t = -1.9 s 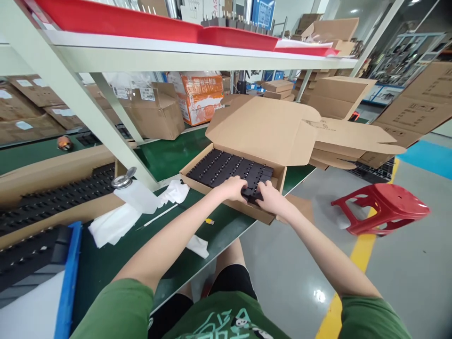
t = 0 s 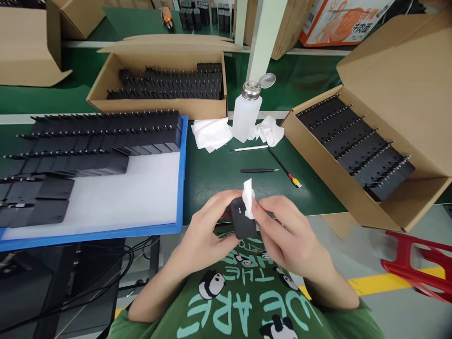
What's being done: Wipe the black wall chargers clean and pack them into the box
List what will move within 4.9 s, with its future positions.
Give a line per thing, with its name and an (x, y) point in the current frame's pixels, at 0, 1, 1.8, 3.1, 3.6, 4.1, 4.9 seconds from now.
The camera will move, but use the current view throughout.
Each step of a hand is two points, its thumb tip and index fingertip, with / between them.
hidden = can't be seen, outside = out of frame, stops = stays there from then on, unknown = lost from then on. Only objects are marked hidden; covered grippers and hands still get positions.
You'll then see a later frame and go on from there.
black wall charger: (242, 218) (234, 209) (215, 205) (235, 220) (248, 233) (249, 234) (227, 202)
small white wiping cloth: (249, 199) (242, 214) (252, 200) hidden hidden (264, 246) (262, 195)
left hand: (238, 225)/(247, 197) (227, 218)/(235, 191) (220, 213)/(213, 183) (235, 233)/(239, 201) (250, 249)/(256, 214) (246, 245)/(257, 211) (233, 211)/(229, 192)
right hand: (268, 223)/(243, 209) (255, 228)/(238, 216) (261, 209)/(251, 202) unknown

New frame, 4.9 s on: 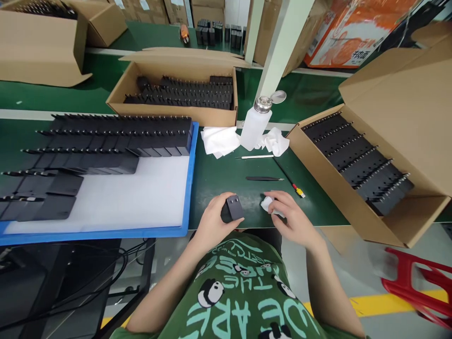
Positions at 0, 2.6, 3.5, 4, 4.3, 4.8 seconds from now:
black wall charger: (232, 209) (225, 231) (220, 219) (222, 217) (219, 218) (222, 232)
black tweezers: (264, 179) hidden hidden (255, 272) (252, 194) (246, 185)
left hand: (238, 218)/(235, 199) (225, 233)/(220, 204) (229, 223)/(219, 198) (238, 229)/(223, 197) (240, 234)/(222, 200) (232, 243)/(222, 203)

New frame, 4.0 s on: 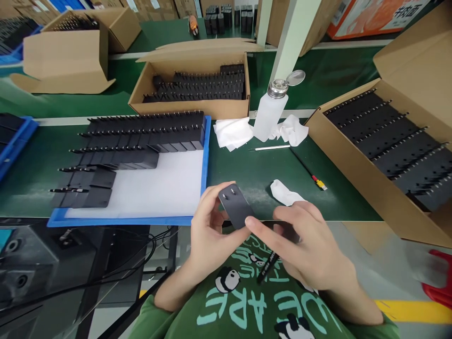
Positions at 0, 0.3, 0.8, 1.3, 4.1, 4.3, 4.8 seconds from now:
black wall charger: (236, 206) (233, 207) (236, 221) (246, 213) hidden hidden hidden
black tweezers: (271, 261) (267, 184) (262, 175) stops
left hand: (252, 218)/(237, 186) (254, 223)/(235, 189) (247, 232)/(235, 192) (241, 220)/(242, 192) (125, 174)/(101, 149) (120, 163)/(111, 146) (120, 164)/(116, 152)
right hand: (293, 224)/(259, 214) (280, 185)/(267, 170) (261, 232)/(248, 205) (259, 234)/(241, 219) (203, 190)/(191, 164) (144, 180)/(135, 156) (128, 166)/(128, 152)

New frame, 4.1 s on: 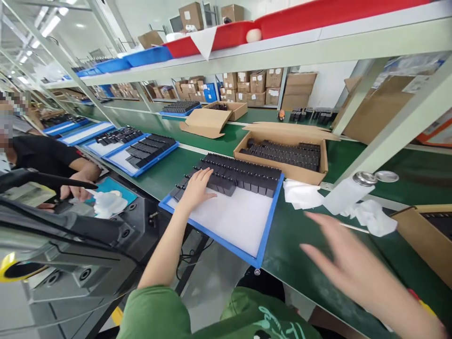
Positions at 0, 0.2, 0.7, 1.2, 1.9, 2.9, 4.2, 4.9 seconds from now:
row of four black wall chargers: (222, 185) (222, 185) (218, 183) (239, 201) (313, 271) (317, 271) stops
small white wiping cloth: (364, 287) (364, 287) (364, 287) (364, 287) (355, 284) (368, 315) (403, 316) (369, 177)
left hand: (217, 192)/(215, 172) (215, 183)/(215, 171) (215, 184)/(216, 176) (230, 204)/(239, 196) (295, 277)/(301, 234) (319, 284)/(328, 247) (329, 278)/(333, 246) (282, 258)/(285, 236)
right hand: (283, 233)/(279, 207) (229, 201)/(231, 183) (218, 187)/(223, 178) (244, 216)/(252, 197) (380, 313)/(371, 291) (378, 314)/(372, 308) (413, 312)/(409, 288) (373, 176)/(361, 176)

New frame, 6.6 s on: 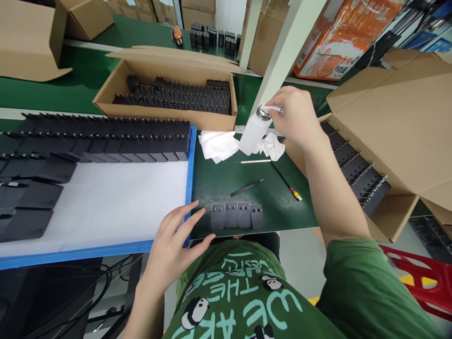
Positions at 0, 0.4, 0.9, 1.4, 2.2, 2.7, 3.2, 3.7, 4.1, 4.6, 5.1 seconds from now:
row of four black wall chargers: (237, 216) (237, 216) (252, 215) (243, 217) (241, 216) (236, 216) (237, 212) stops
small white wiping cloth: (273, 109) (302, 179) (268, 220) (254, 215) (247, 214) (240, 219) (230, 195) (231, 201) (256, 199) (257, 206) hidden
left hand: (206, 230)/(207, 213) (245, 231)/(249, 202) (251, 223)/(254, 207) (244, 226)/(243, 205) (244, 221)/(243, 206) (226, 224)/(227, 204) (247, 254)/(258, 244) (242, 237)/(262, 228) (243, 235)/(262, 227) (245, 236)/(262, 227) (252, 229)/(255, 200)
right hand: (269, 113)/(262, 116) (301, 182)/(291, 176) (270, 238)/(256, 220) (260, 226)/(252, 215) (256, 227)/(246, 217) (243, 230)/(233, 219) (238, 195)/(228, 199) (239, 198)/(232, 209) (258, 198)/(251, 206) (257, 200)/(253, 211) unknown

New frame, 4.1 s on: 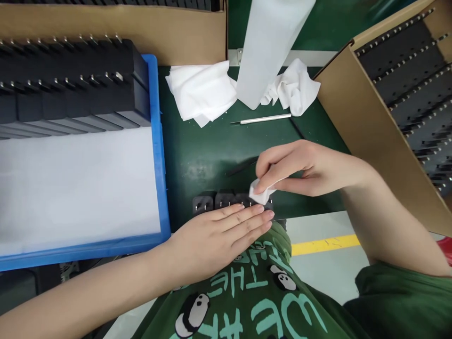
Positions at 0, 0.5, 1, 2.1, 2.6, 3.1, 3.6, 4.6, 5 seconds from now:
row of four black wall chargers: (232, 202) (232, 202) (232, 202) (254, 212) (259, 215) (258, 215) (256, 214) (232, 209) (238, 207)
small white wiping cloth: (261, 192) (262, 203) hidden (270, 197) (273, 198) (274, 195) (305, 220) (252, 212) (247, 211)
left hand: (241, 237)/(269, 224) (243, 238)/(269, 224) (253, 234)/(259, 195) (249, 214)/(269, 181) (257, 217)/(270, 191) (258, 215)/(270, 185) (258, 216)/(272, 183) (230, 222)/(229, 175) (240, 217)/(243, 185)

